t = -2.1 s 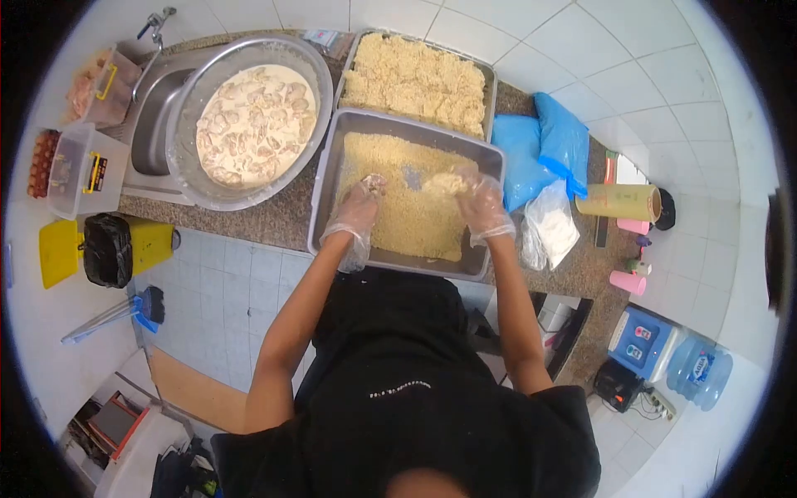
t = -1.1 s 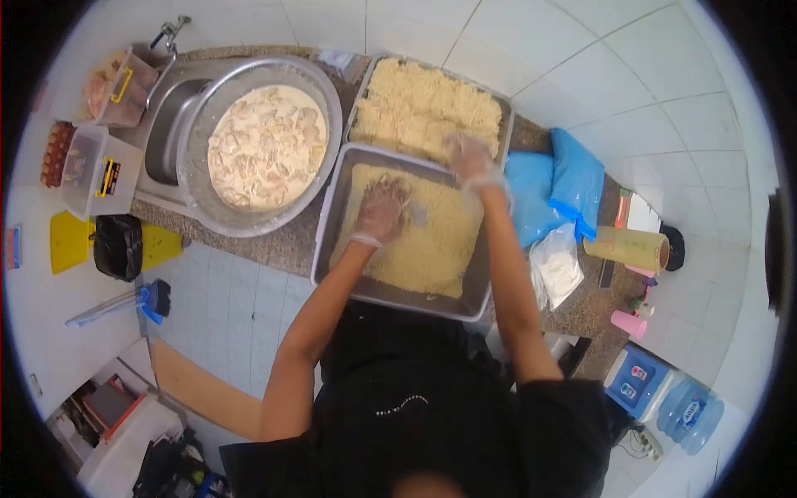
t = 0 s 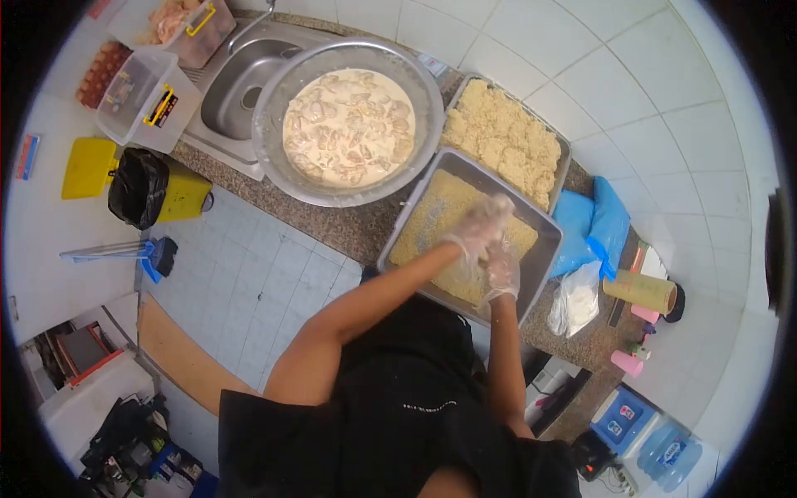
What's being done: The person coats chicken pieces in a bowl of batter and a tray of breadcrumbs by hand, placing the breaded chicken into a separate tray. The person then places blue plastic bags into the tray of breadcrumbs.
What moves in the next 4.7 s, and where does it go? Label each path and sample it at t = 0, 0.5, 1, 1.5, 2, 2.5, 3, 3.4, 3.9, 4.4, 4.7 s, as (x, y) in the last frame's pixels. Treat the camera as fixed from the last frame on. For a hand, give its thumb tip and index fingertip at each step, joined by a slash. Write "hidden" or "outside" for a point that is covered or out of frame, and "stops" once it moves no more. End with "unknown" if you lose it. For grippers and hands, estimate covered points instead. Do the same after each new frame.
chicken piece: hidden hidden (315, 104) (291, 88) (401, 154) (479, 229) (479, 229) (462, 211) (468, 229) (476, 212) (476, 212)
chicken piece: hidden hidden (368, 94) (376, 81) (461, 180) (481, 230) (481, 230) (492, 227) (506, 248) (524, 243) (524, 243)
left hand: (507, 219)/(502, 209) (302, 157)/(302, 152) (312, 110)/(312, 110) (298, 93)/(288, 89) (398, 162)/(397, 147) (481, 204)/(473, 195) (461, 250)/(453, 244) (463, 232)/(466, 214) (466, 242)/(462, 220) (442, 270)/(434, 251) (471, 219)/(466, 199)
right hand: (504, 231)/(494, 219) (360, 97)/(364, 94) (359, 92)/(369, 85) (364, 79)/(370, 73) (469, 172)/(468, 163) (508, 225)/(513, 227) (489, 259)/(488, 257) (475, 237)/(482, 220) (494, 260)/(499, 241) (466, 283)/(472, 277) (488, 233)/(495, 228)

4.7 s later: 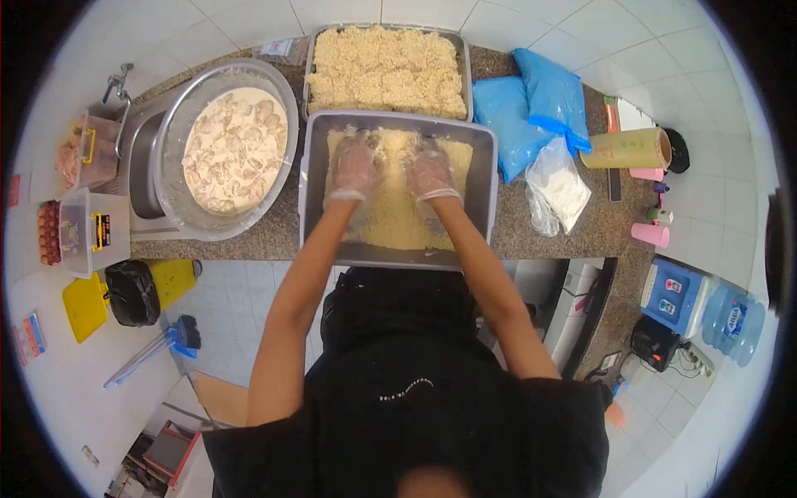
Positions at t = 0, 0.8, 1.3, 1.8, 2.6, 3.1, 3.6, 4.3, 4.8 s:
chicken piece: (364, 153) (368, 187) (385, 166) (385, 166) (401, 191) (439, 67) (424, 85) stops
chicken piece: (425, 157) (424, 189) (421, 168) (421, 168) hidden hidden hidden (405, 172) (422, 177)
left hand: (380, 165)/(368, 149) (366, 189)/(364, 160) (394, 229)/(386, 218) (338, 194)/(330, 183) (352, 174)/(343, 164) (369, 174)/(357, 165) (355, 173)/(345, 151) (359, 196)/(348, 184) (365, 206)/(363, 195)
right hand: (405, 169)/(414, 159) (432, 194)/(429, 168) (404, 226)/(406, 213) (359, 178)/(367, 161) (414, 202)/(401, 175) (455, 75)/(446, 54) (435, 98)/(436, 95) (383, 174)/(384, 156) (427, 184)/(417, 162)

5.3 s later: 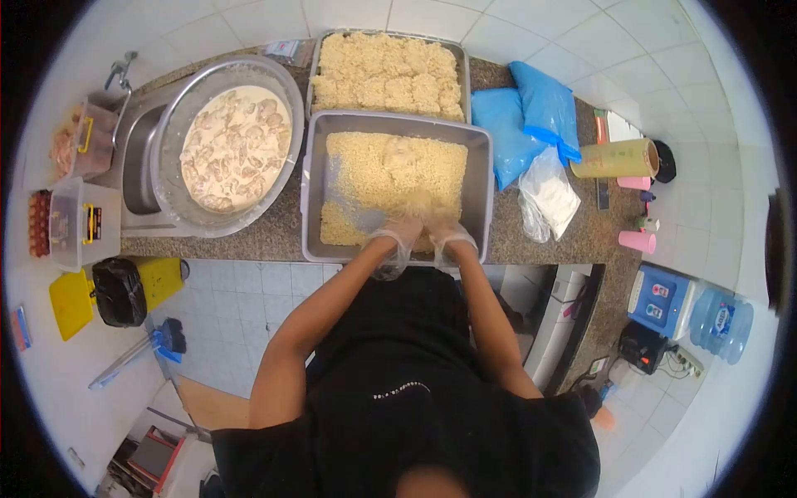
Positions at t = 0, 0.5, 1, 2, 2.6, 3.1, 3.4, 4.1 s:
chicken piece: (401, 157) (399, 162) (415, 177) (445, 98) stops
blue plastic bag of breadcrumbs: (545, 108) (545, 108) (545, 108) (545, 108) (545, 108) (552, 111) (557, 81) (486, 240)
left hand: (410, 230)/(408, 218) (353, 199)/(347, 188) (376, 196)/(374, 184) (365, 203)/(365, 198) (386, 167)/(383, 155) (372, 181)/(364, 175) (388, 183)/(382, 175) (458, 221)/(443, 197)
right hand: (425, 220)/(426, 208) (381, 170)/(386, 159) (412, 188)/(407, 168) (454, 94)/(446, 79) (394, 179)/(385, 174) (538, 118)/(544, 106) (580, 82)/(583, 72) (525, 240)/(514, 205)

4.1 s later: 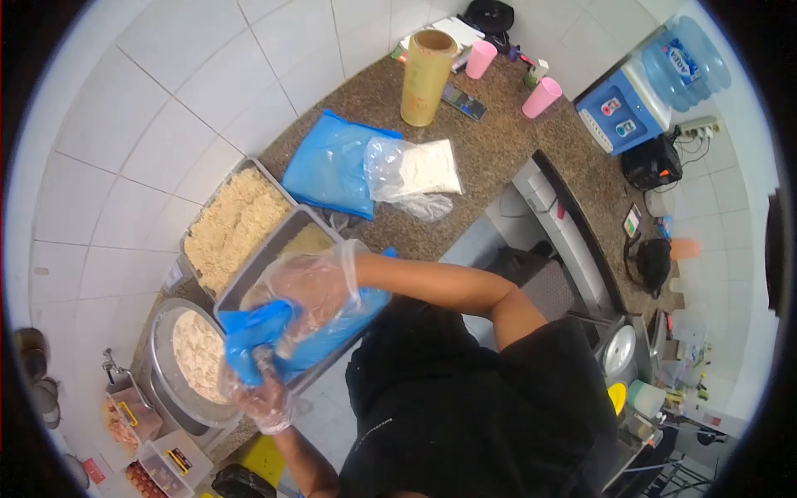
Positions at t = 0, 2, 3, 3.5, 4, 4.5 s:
blue plastic bag of breadcrumbs: (305, 330) (296, 295) (305, 289) (309, 289) (296, 289) (297, 293)
left hand: (259, 351)/(237, 350) (234, 354)/(241, 349) (284, 312)/(271, 320) (281, 323)/(292, 318) (276, 343)/(280, 337) (260, 355)/(259, 347)
right hand: (280, 337)/(266, 315) (325, 301)/(318, 284) (297, 294)/(323, 254) (310, 304)/(331, 274) (304, 287)/(318, 271) (332, 275)/(345, 257)

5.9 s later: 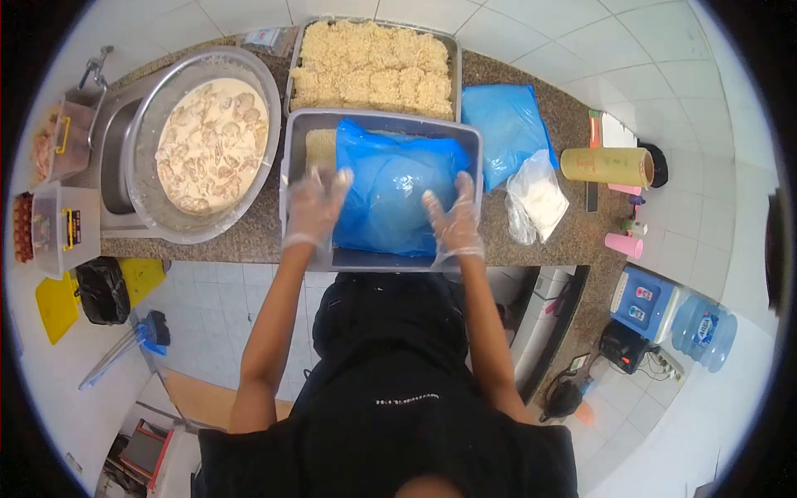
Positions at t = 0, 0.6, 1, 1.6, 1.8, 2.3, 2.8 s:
blue plastic bag of breadcrumbs: (396, 192) (408, 192) (384, 184) (401, 200) (404, 205) (395, 210) (449, 173)
left hand: (345, 184)/(324, 173) (378, 217)/(380, 213) (399, 218)/(400, 211) (347, 228)/(336, 216) (345, 226)/(339, 214) (358, 254)/(350, 242) (456, 287)/(453, 263)
right hand: (435, 195)/(460, 181) (436, 188)/(448, 199) (407, 195)/(425, 209) (464, 169)/(478, 160) (472, 158)/(483, 150) (447, 191)/(450, 166) (463, 200)/(484, 172)

